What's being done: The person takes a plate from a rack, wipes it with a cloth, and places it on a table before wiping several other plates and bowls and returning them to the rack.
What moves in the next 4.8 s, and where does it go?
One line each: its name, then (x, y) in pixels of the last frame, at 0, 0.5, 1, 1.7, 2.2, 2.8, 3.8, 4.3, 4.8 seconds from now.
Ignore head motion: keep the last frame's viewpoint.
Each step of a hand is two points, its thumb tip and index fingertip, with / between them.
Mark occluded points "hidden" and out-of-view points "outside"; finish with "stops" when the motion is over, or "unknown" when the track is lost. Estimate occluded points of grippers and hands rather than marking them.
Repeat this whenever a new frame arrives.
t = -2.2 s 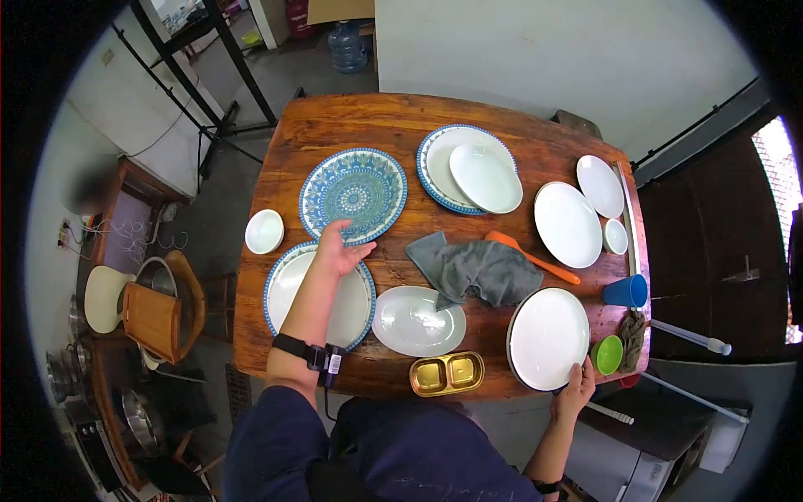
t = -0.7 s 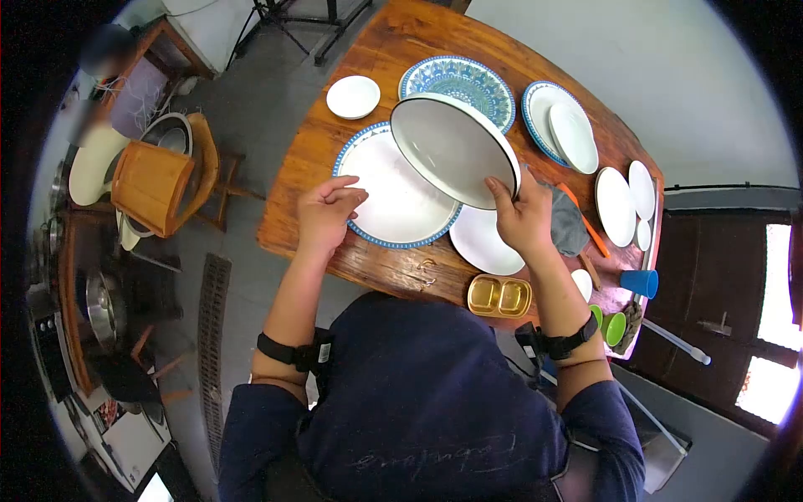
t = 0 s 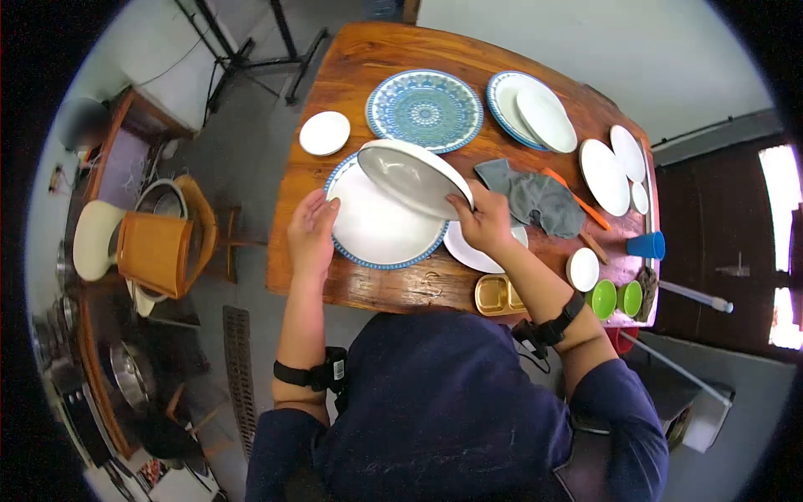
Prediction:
white plate with dark rim: (415, 179) (461, 217) (510, 219) (643, 239) (648, 247) (618, 223) (652, 263) (641, 290) (646, 220)
gray cloth: (537, 201) (537, 201) (582, 195) (656, 247) (652, 240) (632, 232) (647, 243) (652, 276) (628, 247)
left hand: (335, 202)/(322, 191) (414, 216)/(422, 203) (479, 230)/(478, 210) (634, 240)/(630, 220) (642, 224)/(643, 217) (610, 225)/(600, 200) (646, 265)/(639, 237) (630, 290)/(638, 259) (638, 269)/(637, 223)
right hand: (456, 199)/(456, 187) (521, 207)/(510, 210) (614, 184)/(609, 180) (630, 288)/(635, 261) (636, 275)/(639, 254) (627, 288)/(623, 280) (635, 296)/(637, 268) (650, 255)/(650, 232) (665, 214)/(656, 203)

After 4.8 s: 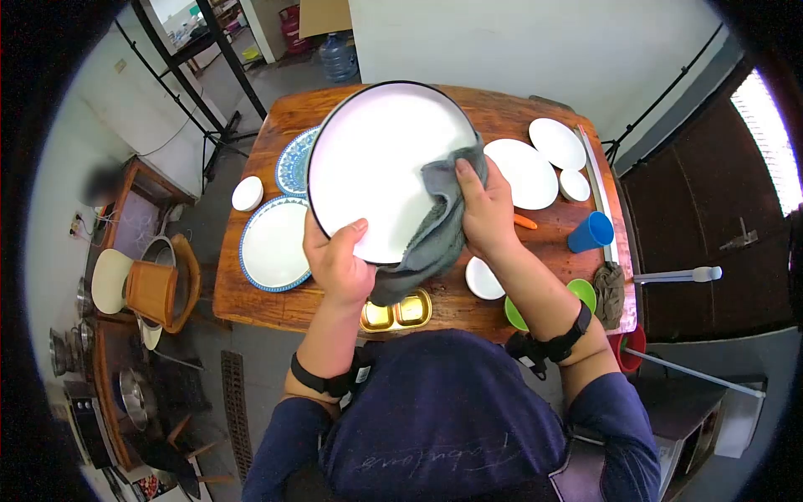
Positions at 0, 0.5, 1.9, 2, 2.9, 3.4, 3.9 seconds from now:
white plate with dark rim: (393, 173) (407, 192) (382, 208) (385, 211) (415, 258) (396, 250) (294, 222)
gray cloth: (439, 220) (476, 184) (416, 214) (412, 212) (417, 245) (423, 227) (423, 168)
left hand: (361, 228)/(347, 180) (334, 177)/(351, 172) (358, 221)/(383, 188) (324, 219)/(379, 185) (389, 268)/(403, 228) (366, 283)/(375, 227) (261, 288)/(260, 239)
right hand: (463, 159)/(457, 153) (472, 155)/(473, 130) (403, 269)/(383, 227) (393, 273)/(371, 230) (382, 178)/(389, 174) (413, 153)/(420, 169) (441, 118)/(442, 113)

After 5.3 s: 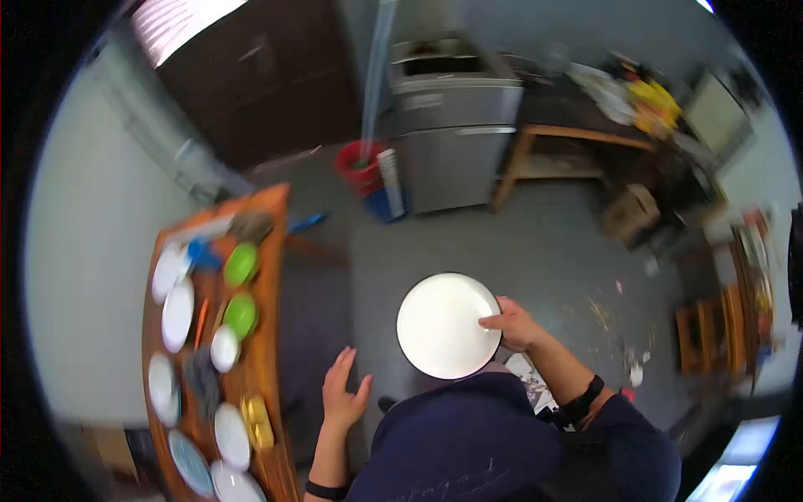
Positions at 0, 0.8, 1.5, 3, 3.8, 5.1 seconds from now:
white plate with dark rim: (448, 325) (601, 353) (643, 358) (779, 220) stops
left hand: (369, 379)/(353, 351) (500, 258)/(498, 258) (658, 226)/(655, 224) (767, 212)/(768, 204) stops
right hand: (481, 323)/(471, 307) (579, 417)/(578, 423) (647, 362)/(645, 366) (784, 214)/(784, 218) (782, 214)/(782, 218) (784, 213)/(784, 210)

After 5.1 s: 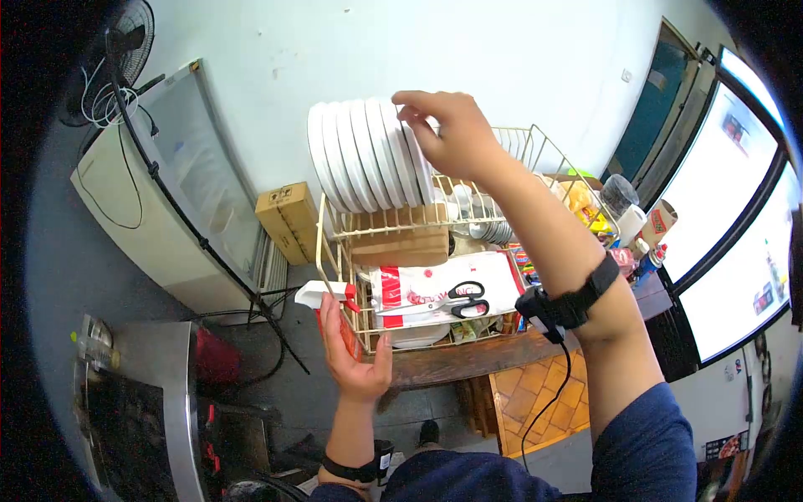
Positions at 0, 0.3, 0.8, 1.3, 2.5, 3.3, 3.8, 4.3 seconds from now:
white plate with dark rim: (417, 153) (438, 162) hidden hidden hidden hidden hidden hidden
left hand: (382, 336)/(333, 302) (436, 376)/(411, 345) (487, 474)/(490, 458) outside outside unknown
right hand: (418, 121)/(400, 104) (516, 319)/(517, 315) outside outside outside unknown

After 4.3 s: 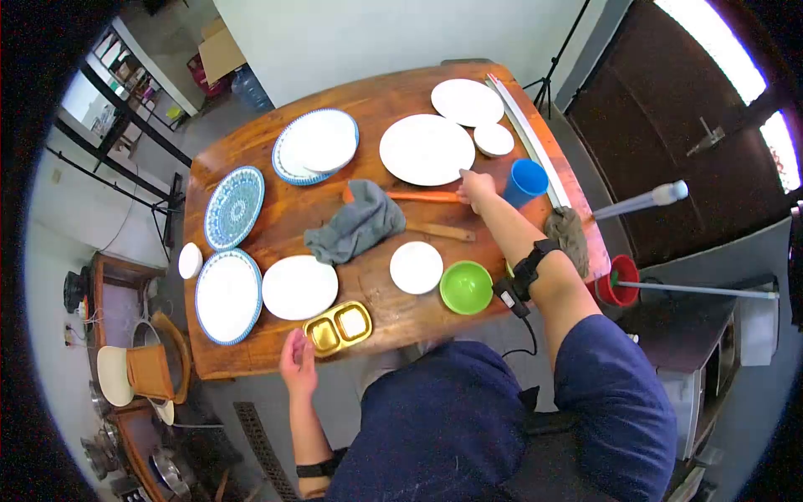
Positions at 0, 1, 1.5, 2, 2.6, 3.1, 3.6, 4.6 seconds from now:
white oval plate: (427, 149) (428, 130) (432, 142) (432, 143) (415, 146) stops
large plain white round plate: (228, 296) (228, 296) (228, 296) (228, 296) (228, 296) (225, 298) (227, 300) (250, 296)
blue patterned plate: (228, 299) (228, 299) (228, 299) (228, 299) (229, 302) (229, 299) (232, 300) (256, 296)
left hand: (309, 345)/(297, 330) (300, 329)/(288, 318) (277, 345)/(262, 338) (227, 338)/(232, 339) (216, 339)/(217, 337) (199, 325)/(202, 324) (201, 331)/(203, 326) (212, 314)/(223, 306)
right hand: (459, 170)/(462, 181) (462, 150)/(462, 149) (462, 162)/(462, 160) (457, 166)/(459, 166) (319, 212)/(324, 202) (243, 279)/(254, 272) (246, 280)/(251, 275) (266, 276)/(273, 269)

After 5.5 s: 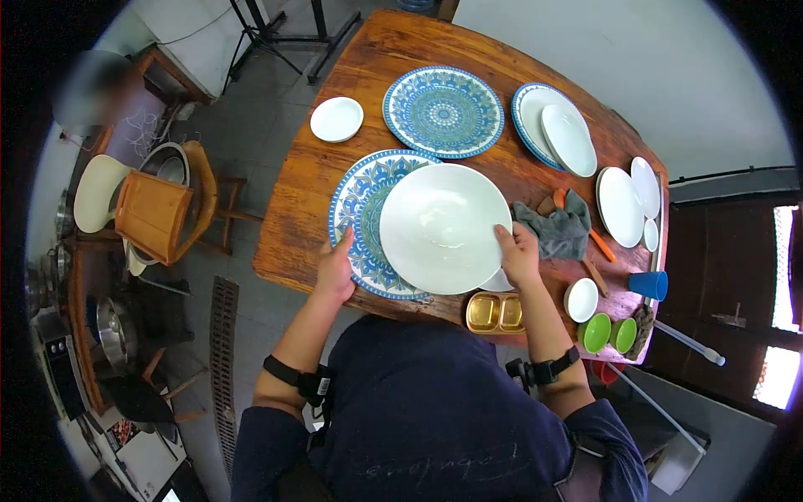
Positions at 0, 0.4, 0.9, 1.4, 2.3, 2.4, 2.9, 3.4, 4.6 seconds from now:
large plain white round plate: (445, 228) (487, 233) (504, 236) (483, 226) (437, 189) (431, 191) (411, 199) (405, 203) (481, 259)
left hand: (349, 228)/(358, 221) (333, 227)/(341, 220) (334, 225)/(341, 218) (340, 226)/(341, 225) (336, 233)/(315, 221) (337, 234)/(316, 223) (341, 241)/(324, 227) (342, 245)/(324, 232) (472, 292)/(462, 264)
right hand: (498, 228)/(492, 230) (538, 241)/(532, 241) (555, 253)/(547, 250) (535, 241)/(529, 244) (485, 195)/(494, 203) (476, 196)/(488, 204) (451, 200)/(456, 200) (447, 208)/(458, 213) (572, 240)/(572, 224)

